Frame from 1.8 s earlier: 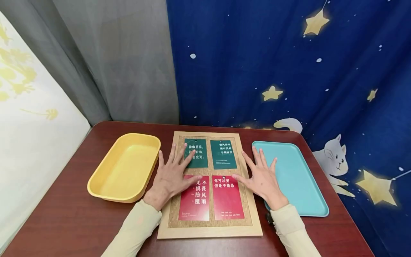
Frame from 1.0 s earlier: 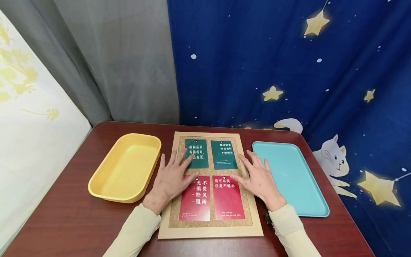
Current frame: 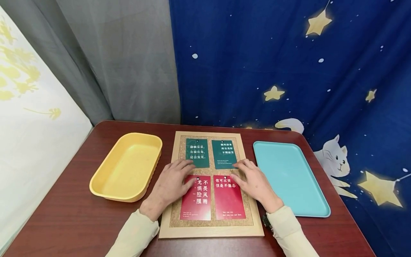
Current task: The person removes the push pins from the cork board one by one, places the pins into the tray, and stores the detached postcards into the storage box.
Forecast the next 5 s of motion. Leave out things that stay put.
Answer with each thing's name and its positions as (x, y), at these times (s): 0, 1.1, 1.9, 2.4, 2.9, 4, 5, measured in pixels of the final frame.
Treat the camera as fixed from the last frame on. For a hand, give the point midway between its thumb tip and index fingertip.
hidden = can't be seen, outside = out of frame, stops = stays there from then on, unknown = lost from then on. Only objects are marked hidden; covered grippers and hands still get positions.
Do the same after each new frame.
left hand: (192, 174) (188, 194) (189, 199) stops
right hand: (228, 172) (223, 173) (219, 175) (211, 177) (208, 179) (202, 182) (196, 180)

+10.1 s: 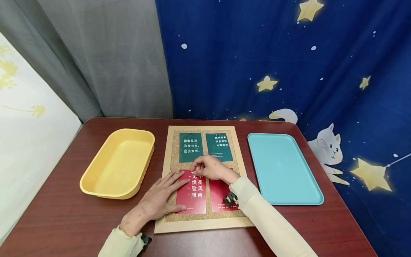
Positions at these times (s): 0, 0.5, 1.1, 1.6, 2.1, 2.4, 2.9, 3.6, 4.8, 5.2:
small metal push pin: (192, 172) (193, 172) (193, 173) (194, 173) (193, 172) (193, 170) (197, 169) (205, 164) (220, 157) (224, 157)
right hand: (188, 173) (188, 174) (189, 173) (189, 174) (189, 173) (188, 171) (193, 169) (201, 166) (216, 157) (220, 157)

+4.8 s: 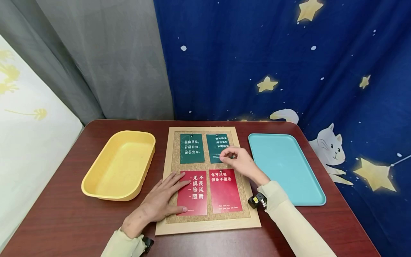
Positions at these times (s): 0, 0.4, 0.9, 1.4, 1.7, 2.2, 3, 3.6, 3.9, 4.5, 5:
small metal push pin: (221, 158) (224, 158) (229, 158) (234, 158) (236, 158) (241, 159) (249, 158) (255, 160) (258, 161) (261, 164) (261, 165)
right hand: (217, 158) (220, 158) (225, 157) (230, 158) (233, 158) (238, 158) (246, 158) (252, 159) (254, 160) (257, 163) (258, 164)

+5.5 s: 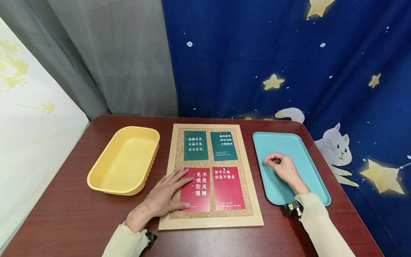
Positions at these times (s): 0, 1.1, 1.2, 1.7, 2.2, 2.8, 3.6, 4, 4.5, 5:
right hand: (262, 161) (252, 160) (251, 160) (244, 163) (242, 164) (240, 167) stops

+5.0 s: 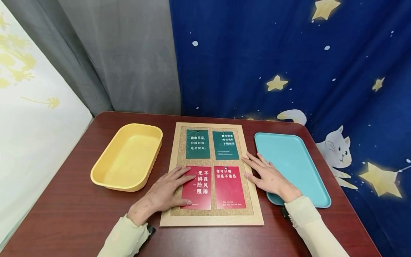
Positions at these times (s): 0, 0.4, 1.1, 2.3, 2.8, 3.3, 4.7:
red postcard with large vertical white text: (196, 188) (196, 188) (195, 187) (194, 187) (195, 186) (194, 186) (195, 178)
left hand: (190, 190) (189, 187) (185, 174) (186, 173) (187, 172) (187, 172) (186, 163)

